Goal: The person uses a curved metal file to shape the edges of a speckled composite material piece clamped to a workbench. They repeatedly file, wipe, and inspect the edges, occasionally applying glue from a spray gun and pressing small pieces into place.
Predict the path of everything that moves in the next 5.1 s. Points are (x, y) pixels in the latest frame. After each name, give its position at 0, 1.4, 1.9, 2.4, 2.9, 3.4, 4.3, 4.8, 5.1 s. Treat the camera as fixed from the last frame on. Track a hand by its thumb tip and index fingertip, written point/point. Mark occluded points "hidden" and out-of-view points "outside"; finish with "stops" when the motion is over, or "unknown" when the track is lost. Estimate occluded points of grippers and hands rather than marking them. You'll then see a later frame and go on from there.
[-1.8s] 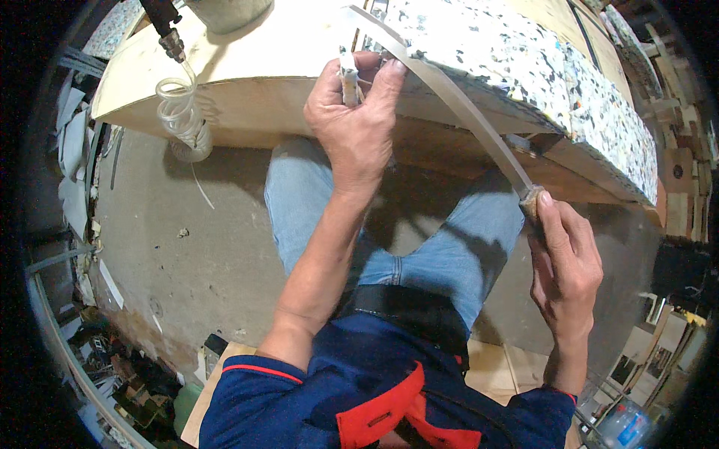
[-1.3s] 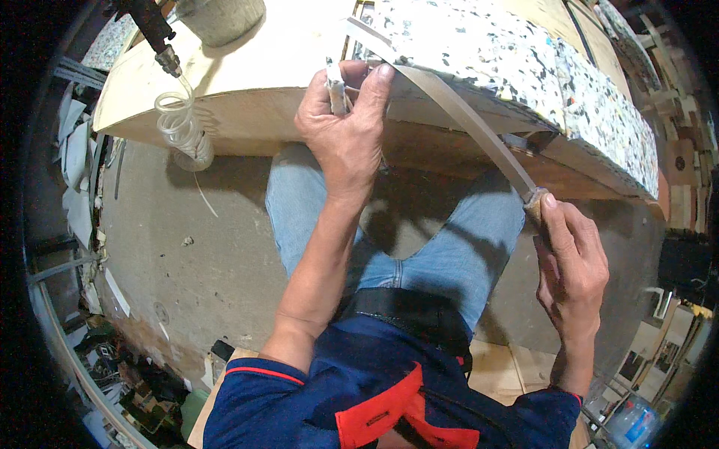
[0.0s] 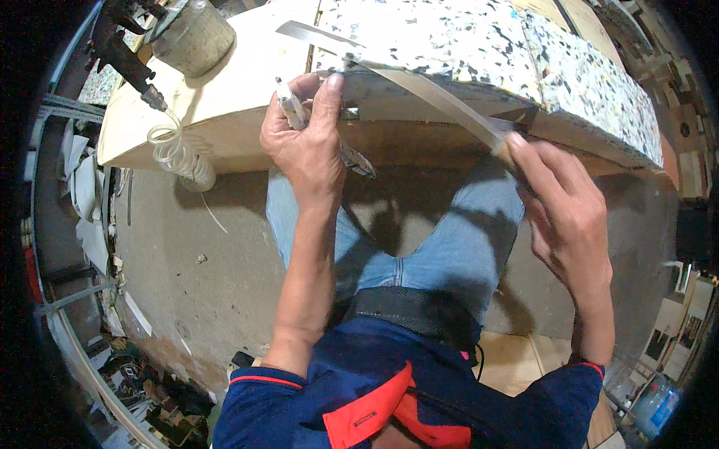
long knife with wooden handle: (452, 108) (496, 125) (500, 134) (520, 152) (523, 155) (527, 151) (619, 203) (592, 46) (559, 20)
speckled foam strip: (301, 119) (397, 106) (372, 100) (416, 107) (417, 105) (417, 108) (375, 81) outside (268, 67)
left hand: (331, 78)/(320, 80) (368, 116)/(398, 59) (354, 112)/(376, 49) (382, 102)/(425, 63) (382, 110)/(422, 58) (383, 107)/(422, 63) (347, 93)/(373, 47) outside outside
right hand: (532, 188)/(513, 139) (562, 211)/(553, 165) (560, 219)/(558, 178) (573, 239)/(572, 196) (576, 245)/(577, 203) (583, 246)/(581, 199) (619, 252)/(630, 202) (619, 115)/(622, 83) (593, 74)/(592, 46)

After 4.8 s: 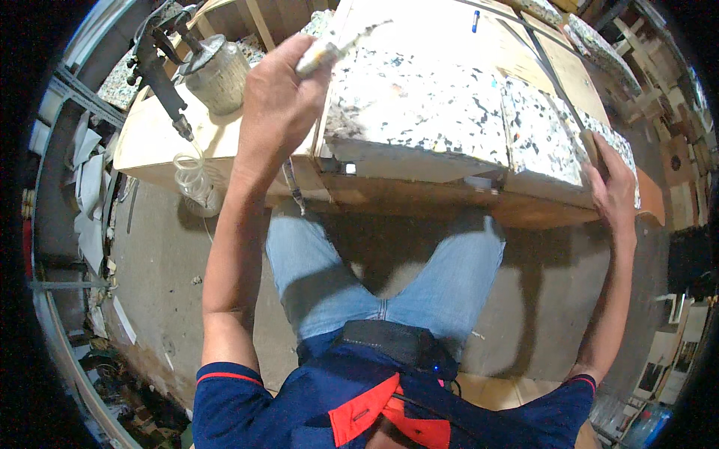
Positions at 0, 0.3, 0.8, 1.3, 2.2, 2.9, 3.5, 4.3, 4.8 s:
long knife with wooden handle: (567, 103) (538, 83) (545, 89) stops
speckled foam strip: (315, 61) (287, 125) (289, 125) (313, 116) (311, 146) (309, 157) (313, 157) (275, 254) (290, 264)
left hand: (331, 55)/(325, 55) (320, 50)/(318, 52) (332, 63)/(330, 57) (365, 58)/(364, 58) (395, 79)/(389, 76) (391, 131)/(395, 123) (393, 139)/(396, 124) (271, 195)/(265, 198) (286, 211)/(280, 212)
right hand: (591, 166)/(595, 135) (568, 130)/(568, 102) (488, 101)/(489, 81) (466, 87)/(469, 89) (407, 52)/(408, 46) (408, 68)/(413, 65) (423, 65)/(420, 62) (464, 48)/(461, 44) (438, 117)/(438, 99)

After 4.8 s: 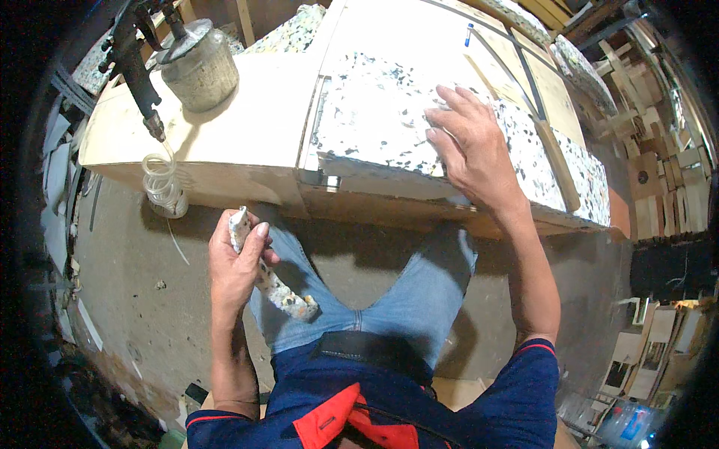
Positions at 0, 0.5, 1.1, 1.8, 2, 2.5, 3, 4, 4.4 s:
long knife with wooden handle: (535, 117) (535, 117) (535, 117) (535, 117) (535, 117) (535, 117) (535, 117) (534, 110) (619, 217)
speckled foam strip: (267, 281) (269, 285) (307, 251) (341, 192) (334, 193) (336, 196) (308, 216) (292, 269) (263, 246)
left hand: (263, 223)/(256, 224) (261, 231)/(254, 234) (299, 250)/(312, 197) (330, 199)/(356, 135) (328, 201)/(340, 131) (332, 207)/(338, 129) (322, 201)/(304, 178) (283, 208)/(284, 214) (237, 182)/(252, 180)
right hand: (431, 135)/(432, 116) (428, 127)/(434, 122) (422, 142)/(425, 131) (367, 213)/(421, 115) (355, 214)/(422, 102) (436, 121)/(470, 76) (434, 116)/(455, 74) (541, 166)/(558, 165) (594, 260)/(602, 255)

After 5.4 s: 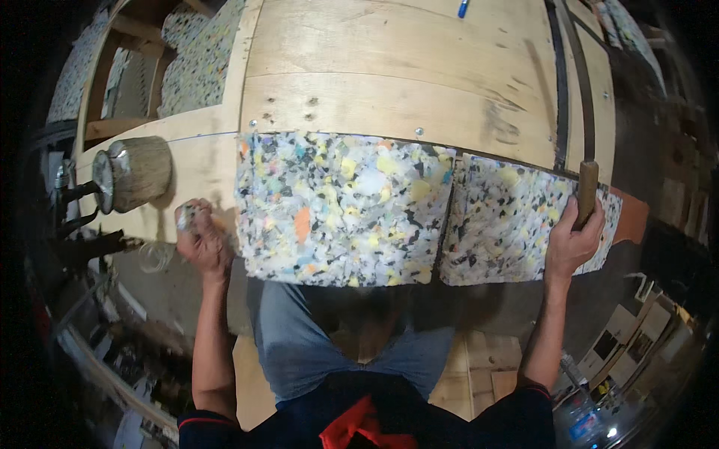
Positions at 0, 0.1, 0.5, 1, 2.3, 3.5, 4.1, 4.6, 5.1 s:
long knife with wooden handle: (589, 129) (585, 127) (572, 125) (569, 125) (453, 63) stops
speckled foam strip: (191, 220) (192, 216) (203, 207) (193, 221) (322, 360) (609, 268) (648, 285) (650, 267) (618, 278)
long steel ruler: (586, 29) (586, 29) (586, 29) (586, 29) outside (573, 247) (590, 249) (605, 212) (604, 220)
left hand: (198, 210)/(202, 203) (207, 204)/(203, 202) (213, 196)/(204, 197) (204, 210)/(202, 215) (320, 347)/(322, 354) (576, 208)/(586, 208) (587, 208)/(600, 202) (598, 193)/(605, 178) (580, 223)/(589, 221)
right hand: (574, 200)/(593, 195) (570, 199)/(590, 194) (561, 199)/(581, 191) (560, 221)/(579, 212) outside unknown

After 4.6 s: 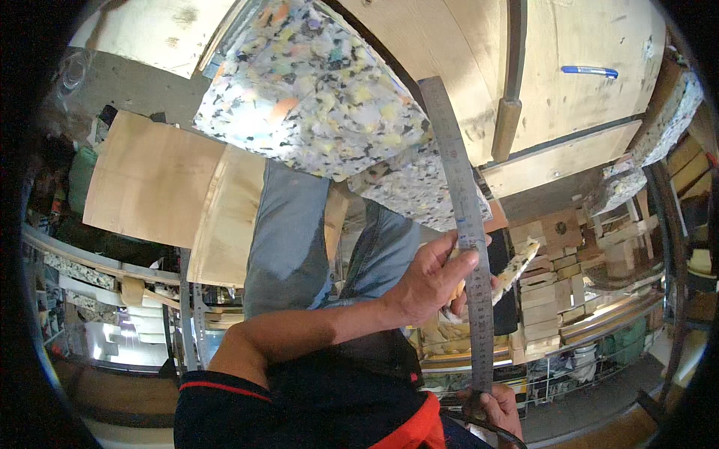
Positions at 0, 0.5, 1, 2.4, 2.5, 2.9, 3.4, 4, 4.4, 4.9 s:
speckled foam strip: (458, 303) (443, 285) (369, 240) (377, 202) (378, 201) (315, 229) (250, 214) (202, 202) (242, 173) (227, 178)
long steel ruler: (472, 236) (470, 227) (600, 149) (563, 249) stops
glue spray gun with metal canister: hidden hidden hidden hidden hidden hidden hidden (227, 291) (348, 262) (356, 235)
left hand: (473, 252)/(486, 240) (451, 247)/(457, 241) (362, 216)/(374, 211) (374, 210)/(369, 199) (365, 207)/(362, 191) (296, 198)/(300, 188) (259, 214)/(267, 203) (180, 186)/(159, 165) (234, 158)/(243, 143) (216, 166)/(225, 155)
right hand: (476, 399)/(466, 400) (483, 363)/(478, 366) (571, 200)/(565, 204) (386, 210)/(380, 188) (383, 217)/(381, 198) (314, 197)/(311, 179) unknown

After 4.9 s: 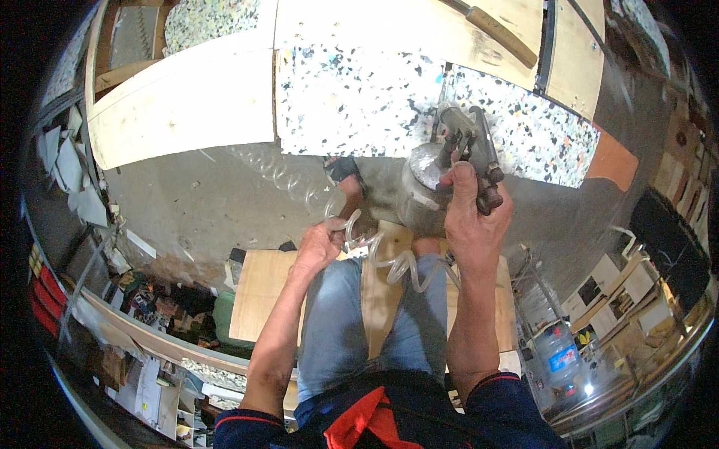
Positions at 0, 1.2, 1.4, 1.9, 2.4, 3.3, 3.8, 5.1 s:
speckled foam strip: (355, 246) (321, 250) (314, 247) (299, 258) (286, 261) (286, 208) (377, 140) (378, 67)
glue spray gun with metal canister: (452, 174) (445, 197) (437, 206) (430, 226) (241, 201) (147, 111) stops
left hand: (340, 237)/(345, 227) (307, 240)/(307, 248) (303, 241)/(303, 250) (300, 262)/(301, 264) (288, 268)/(291, 271) (279, 222)/(275, 209) (349, 159)/(340, 136) (355, 71)/(352, 57)
right hand: (451, 162)/(452, 178) (451, 188)/(447, 197) (438, 209)/(446, 202) (425, 232)/(438, 221) (233, 249)/(243, 192) (186, 133)/(172, 105) (416, 132)/(420, 122) (439, 80)/(454, 79)

